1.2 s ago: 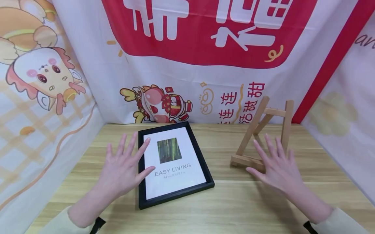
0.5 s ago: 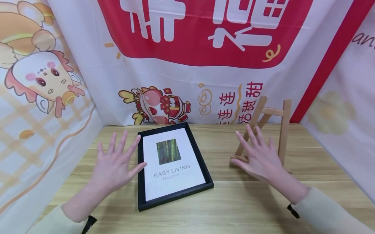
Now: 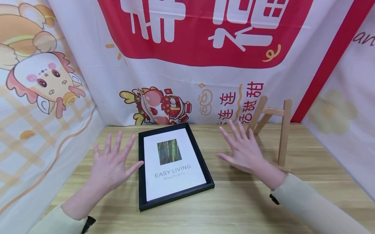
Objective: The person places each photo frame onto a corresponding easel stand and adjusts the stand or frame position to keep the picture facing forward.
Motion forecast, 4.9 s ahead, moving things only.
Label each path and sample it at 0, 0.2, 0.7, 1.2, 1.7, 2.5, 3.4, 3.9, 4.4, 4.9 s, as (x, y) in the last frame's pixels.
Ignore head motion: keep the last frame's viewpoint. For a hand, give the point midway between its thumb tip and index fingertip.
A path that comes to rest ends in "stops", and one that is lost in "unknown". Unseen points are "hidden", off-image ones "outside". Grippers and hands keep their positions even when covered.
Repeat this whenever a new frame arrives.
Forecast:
black photo frame: (172, 164) (172, 164) (172, 164) (172, 164) (172, 164) (172, 164) (172, 160) (173, 148) (176, 138) (189, 128)
left hand: (137, 149) (136, 150) (135, 153) (136, 158) (138, 161) (140, 168) (139, 167) (138, 157) (140, 149) (152, 141)
right hand: (216, 140) (209, 139) (197, 140) (191, 146) (195, 150) (195, 154) (195, 150) (199, 140) (207, 138) (224, 136)

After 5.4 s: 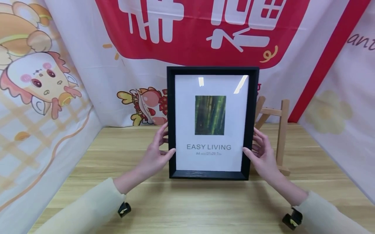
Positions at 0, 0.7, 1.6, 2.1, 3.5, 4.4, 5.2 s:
black photo frame: (210, 125) (245, 117) (271, 108) (274, 114) stops
wooden easel stand: (267, 138) (267, 138) (267, 138) (267, 138) (267, 138) (267, 138) (259, 165)
left hand: (169, 136) (201, 125) (223, 113) (228, 117) (229, 121) (227, 143) (227, 144)
right hand: (245, 137) (279, 136) (303, 130) (306, 132) (305, 133) (291, 156) (291, 156)

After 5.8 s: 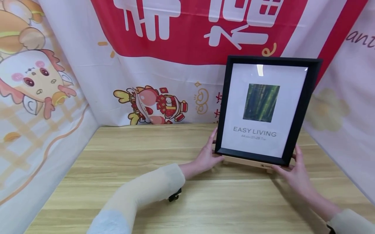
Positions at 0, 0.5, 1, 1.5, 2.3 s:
black photo frame: (261, 112) (247, 111) (232, 110) (217, 109) (205, 108)
wooden easel stand: (249, 163) (238, 161) (226, 160) (213, 159) (203, 158)
left hand: (218, 143) (207, 142) (195, 142) (183, 143) (172, 144)
right hand: (279, 153) (267, 150) (253, 147) (240, 144) (229, 143)

